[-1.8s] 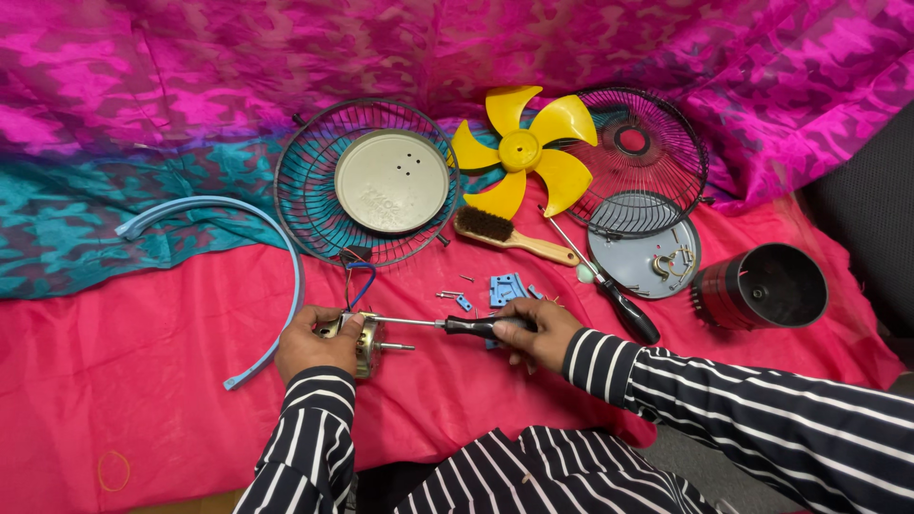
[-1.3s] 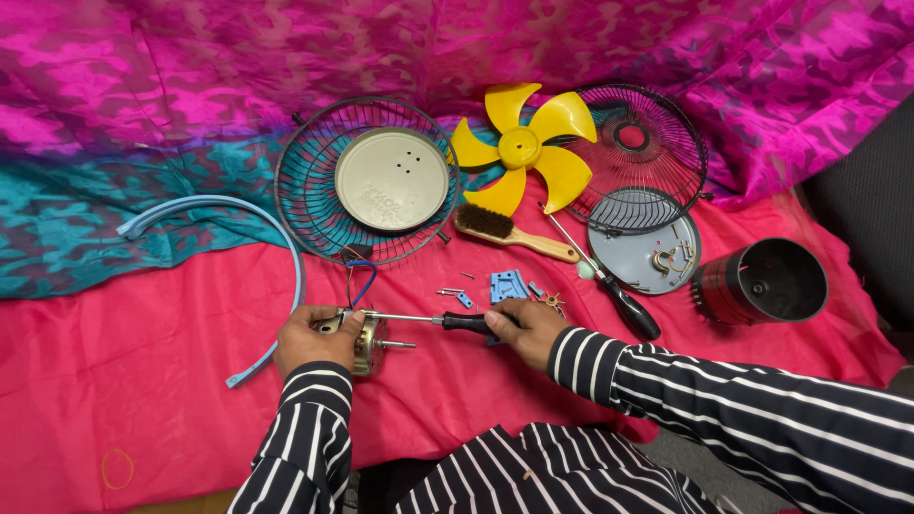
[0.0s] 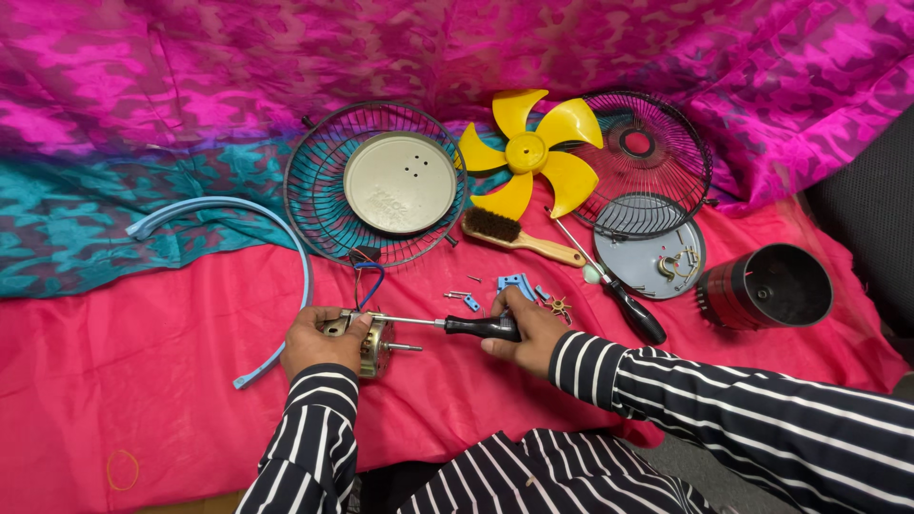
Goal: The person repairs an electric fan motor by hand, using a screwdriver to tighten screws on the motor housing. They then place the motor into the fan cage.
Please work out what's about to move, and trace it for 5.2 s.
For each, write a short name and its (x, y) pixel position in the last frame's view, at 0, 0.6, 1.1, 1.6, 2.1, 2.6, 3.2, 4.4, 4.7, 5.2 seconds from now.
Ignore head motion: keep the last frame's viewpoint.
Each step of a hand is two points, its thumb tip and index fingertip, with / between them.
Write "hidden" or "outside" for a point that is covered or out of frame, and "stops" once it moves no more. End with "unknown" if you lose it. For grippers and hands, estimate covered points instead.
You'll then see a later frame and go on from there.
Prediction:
right hand: (486, 341)/(498, 320) (481, 312)/(488, 328) (479, 339)/(495, 307) (479, 324)/(493, 316) (476, 306)/(488, 320) (473, 323)/(488, 299) (474, 326)/(486, 326) (473, 327)/(490, 311) (471, 319)/(486, 303) (477, 295)/(489, 331)

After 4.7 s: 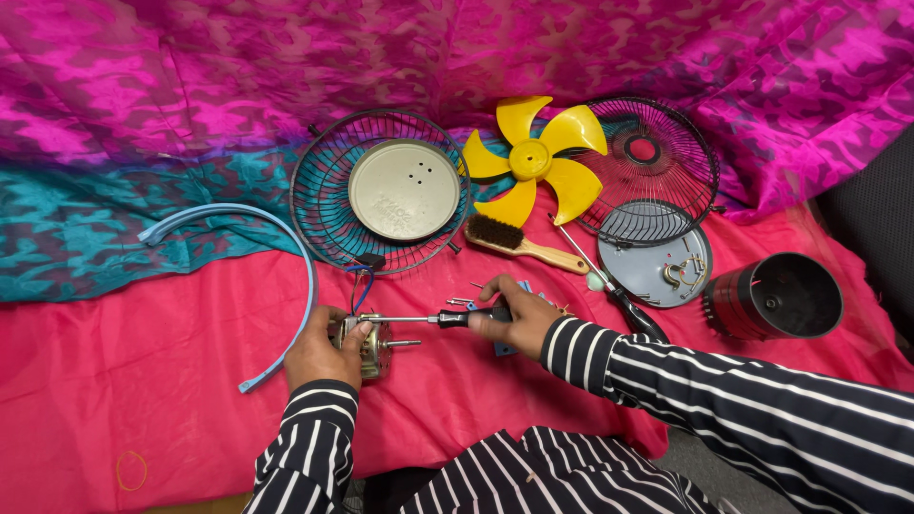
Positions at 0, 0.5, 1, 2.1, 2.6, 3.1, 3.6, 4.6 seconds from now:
right hand: (473, 323)/(489, 307) (480, 299)/(492, 335) (477, 327)/(489, 298) (467, 328)/(488, 314) (466, 336)/(484, 313) (471, 322)/(485, 315) (465, 338)/(481, 323) (459, 296)/(477, 327)

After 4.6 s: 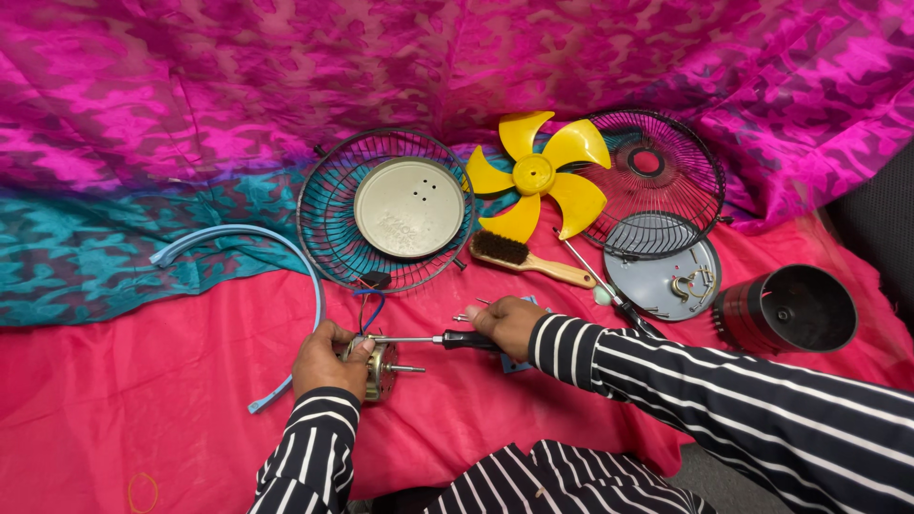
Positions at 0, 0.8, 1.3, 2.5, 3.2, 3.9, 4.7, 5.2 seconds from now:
right hand: (468, 313)/(486, 343) (470, 365)/(489, 358) (467, 379)/(483, 362) (466, 363)/(483, 350) (466, 358)/(479, 352) (467, 371)/(482, 364) (473, 357)/(473, 356) (464, 339)/(479, 367)

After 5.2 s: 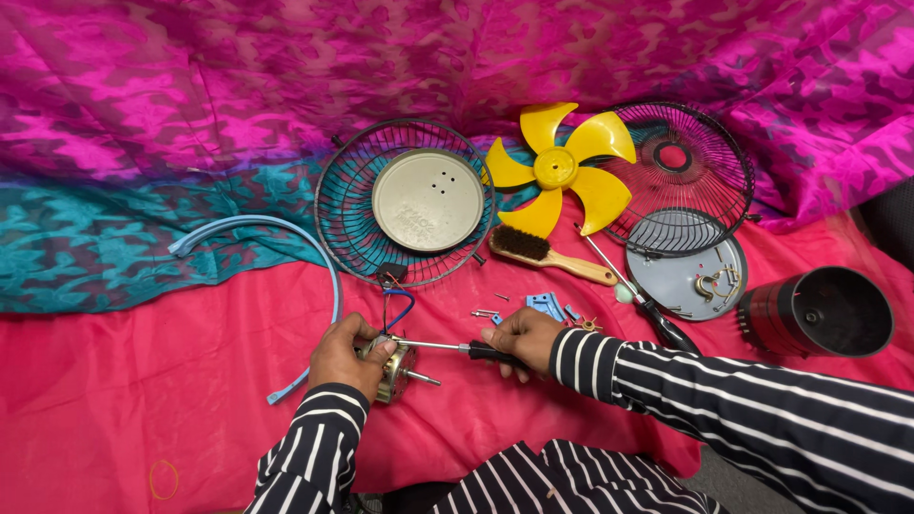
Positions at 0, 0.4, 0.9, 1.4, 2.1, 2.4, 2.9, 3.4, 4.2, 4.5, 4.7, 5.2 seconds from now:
black-handled screwdriver: (474, 350) (472, 346) (470, 355) (472, 342) (472, 348) (471, 342) (471, 347) (476, 350) (552, 284) (548, 277) stops
metal fan motor with wires: (388, 368) (389, 367) (386, 367) (387, 368) (385, 368) (387, 368) (385, 369) (387, 368) (385, 344) (404, 340) (420, 338) (419, 334)
left hand: (390, 343)/(371, 342) (391, 343)/(371, 340) (387, 344)/(368, 342) (390, 343)/(371, 340) (389, 344)/(371, 341) (389, 344)/(370, 343) (389, 344)/(370, 343) (387, 345)/(369, 338) (406, 350)/(374, 314) (432, 355)/(396, 293) (437, 376)/(381, 275) (390, 319)/(411, 311)
right hand: (480, 333)/(494, 362) (483, 357)/(497, 354) (476, 348)/(486, 373) (486, 349)/(480, 339) (487, 367)/(494, 352) (485, 339)/(490, 351) (482, 362)/(491, 356) (478, 333)/(496, 369) (562, 297)/(571, 272) (456, 325)/(456, 309) (418, 358)/(427, 305) (429, 364)/(429, 291)

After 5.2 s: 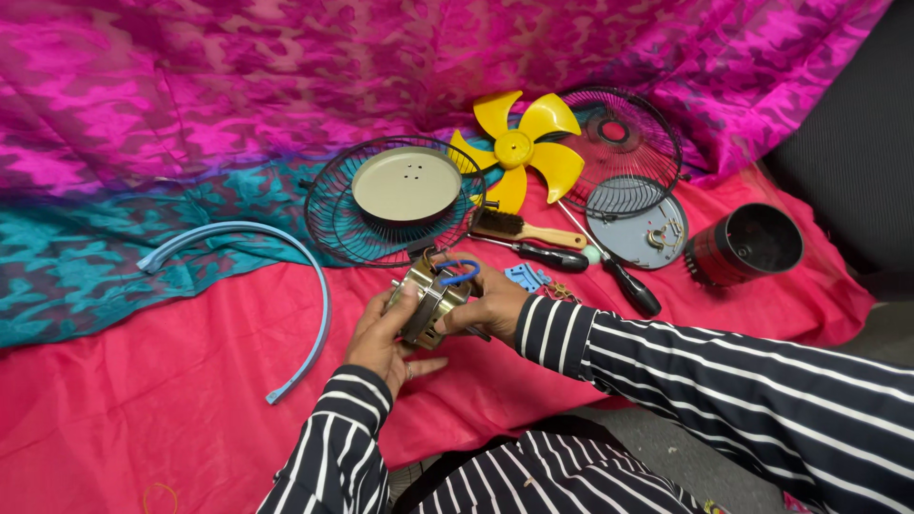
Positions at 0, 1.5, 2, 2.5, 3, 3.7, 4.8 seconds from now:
metal fan motor with wires: (428, 303) (466, 290) (474, 286) (457, 275) (480, 277) (486, 298) (472, 290)
left hand: (404, 287)/(414, 289) (443, 263)/(420, 268) (423, 252)/(399, 237) (404, 219)/(387, 237) (400, 226)/(411, 245) (429, 239)/(460, 246) (474, 261)/(425, 233)
right hand: (445, 325)/(431, 264) (474, 315)/(459, 251) (480, 303)/(463, 254) (483, 294)/(446, 234) (512, 302)/(473, 223) (528, 317)/(489, 250) (507, 295)/(475, 248)

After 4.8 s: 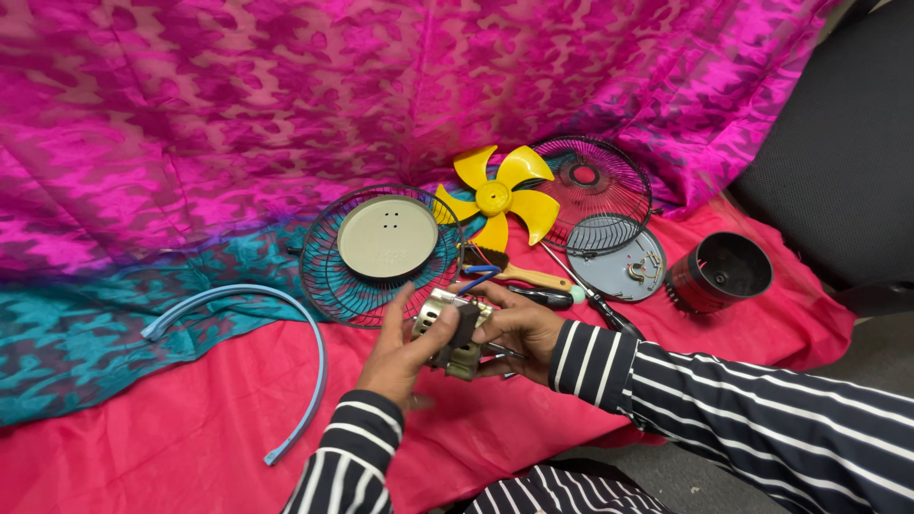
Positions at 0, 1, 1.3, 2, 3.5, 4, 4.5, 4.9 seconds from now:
metal fan motor with wires: (451, 334) (405, 345) (411, 334) (412, 337) (414, 319) (416, 342) (457, 333) (538, 296)
round beige fan base plate: (387, 237) (387, 237) (387, 237) (387, 237) (387, 237) (387, 237) (387, 237) (410, 264)
black wire fan cage with side pegs: (381, 256) (381, 256) (381, 256) (381, 256) (381, 256) (381, 256) (375, 260) (410, 271)
left hand: (450, 307)/(407, 285) (440, 356)/(369, 302) (432, 347)/(402, 302) (389, 324)/(390, 295) (420, 339)/(397, 280) (433, 364)/(396, 307) (395, 326)/(387, 306) (429, 324)/(409, 311)
right hand: (481, 336)/(453, 294) (440, 328)/(430, 340) (442, 325)/(438, 322) (433, 331)/(434, 311) (432, 352)/(418, 282) (430, 339)/(430, 320) (471, 314)/(470, 323) (556, 276)/(545, 294)

